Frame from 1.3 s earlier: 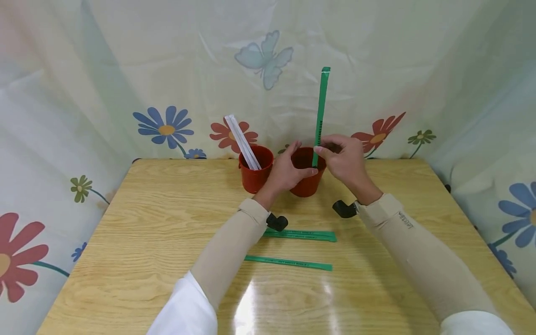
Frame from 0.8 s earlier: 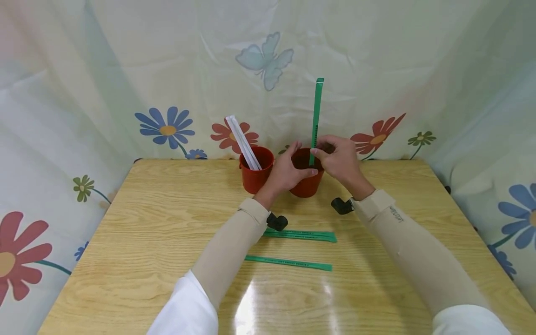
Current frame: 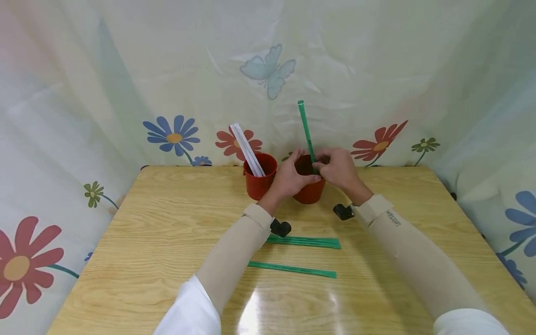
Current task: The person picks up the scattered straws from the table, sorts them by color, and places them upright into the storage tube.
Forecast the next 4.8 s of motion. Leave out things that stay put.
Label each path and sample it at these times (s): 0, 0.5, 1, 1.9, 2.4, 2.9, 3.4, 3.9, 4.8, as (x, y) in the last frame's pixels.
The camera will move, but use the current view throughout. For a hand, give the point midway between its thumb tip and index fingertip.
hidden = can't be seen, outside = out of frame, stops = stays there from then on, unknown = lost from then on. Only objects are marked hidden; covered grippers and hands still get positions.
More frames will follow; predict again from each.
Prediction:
green wrapped straw: (308, 139) (306, 153) stops
green wrapped straw: (301, 243) (301, 243) (301, 243) (295, 249) (308, 222) (332, 171) (331, 128) (318, 136) (308, 152)
right hand: (326, 163) (339, 164) (342, 213) (327, 251) (344, 234) (348, 196) (340, 157) (330, 159) (326, 185)

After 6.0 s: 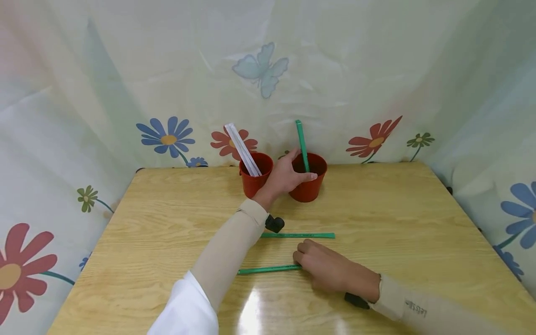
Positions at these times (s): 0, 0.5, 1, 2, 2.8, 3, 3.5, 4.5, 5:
green wrapped straw: (282, 268) (292, 270) (308, 221) (324, 129) (317, 128) (314, 134) (303, 150) stops
right hand: (317, 271) (331, 270) (337, 232) (335, 158) (327, 150) (325, 155) (327, 160) (316, 240) (324, 243)

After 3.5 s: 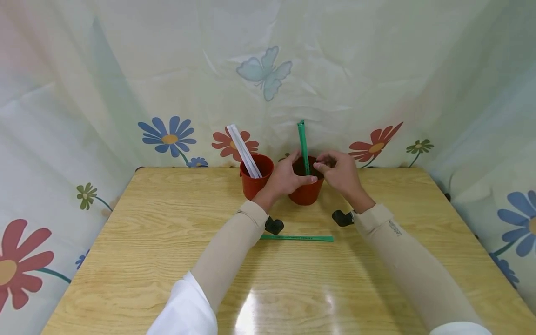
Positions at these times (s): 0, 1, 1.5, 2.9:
green wrapped straw: (296, 238) (294, 240) (290, 244) (328, 140)
right hand: (327, 163) (315, 243) (323, 246) (337, 165)

